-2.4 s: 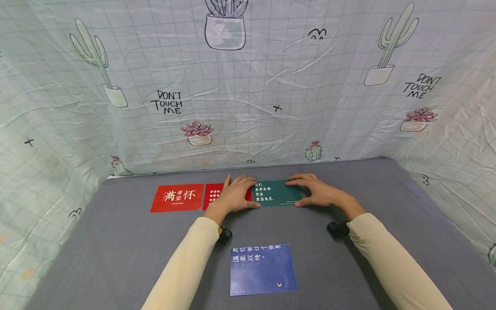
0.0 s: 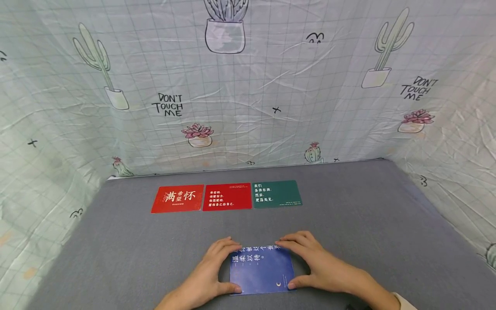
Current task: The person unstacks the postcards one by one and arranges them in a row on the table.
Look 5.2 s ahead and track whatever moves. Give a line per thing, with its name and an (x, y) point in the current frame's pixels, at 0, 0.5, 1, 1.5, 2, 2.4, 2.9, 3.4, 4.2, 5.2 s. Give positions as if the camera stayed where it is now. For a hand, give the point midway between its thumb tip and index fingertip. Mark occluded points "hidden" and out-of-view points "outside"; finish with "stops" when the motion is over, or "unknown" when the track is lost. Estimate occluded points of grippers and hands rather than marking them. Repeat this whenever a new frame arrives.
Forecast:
blue postcard with white text: (262, 270) (262, 269) (262, 268) (262, 268) (264, 265) (270, 260) (280, 243) (295, 226) (312, 203) (323, 191)
left hand: (242, 270) (242, 271) (241, 268) (244, 274) (246, 268) (251, 264) (264, 248) (278, 231) (291, 207) (303, 193)
right hand: (280, 266) (279, 269) (278, 270) (280, 269) (281, 268) (283, 264) (293, 247) (309, 230) (327, 208) (334, 196)

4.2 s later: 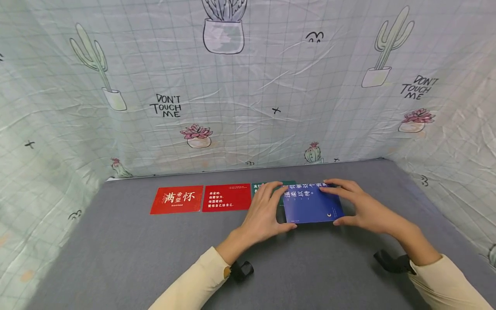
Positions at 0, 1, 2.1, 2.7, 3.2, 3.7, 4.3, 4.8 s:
blue postcard with white text: (312, 203) (323, 191) stops
left hand: (290, 207) (302, 194) stops
right hand: (327, 208) (334, 196) stops

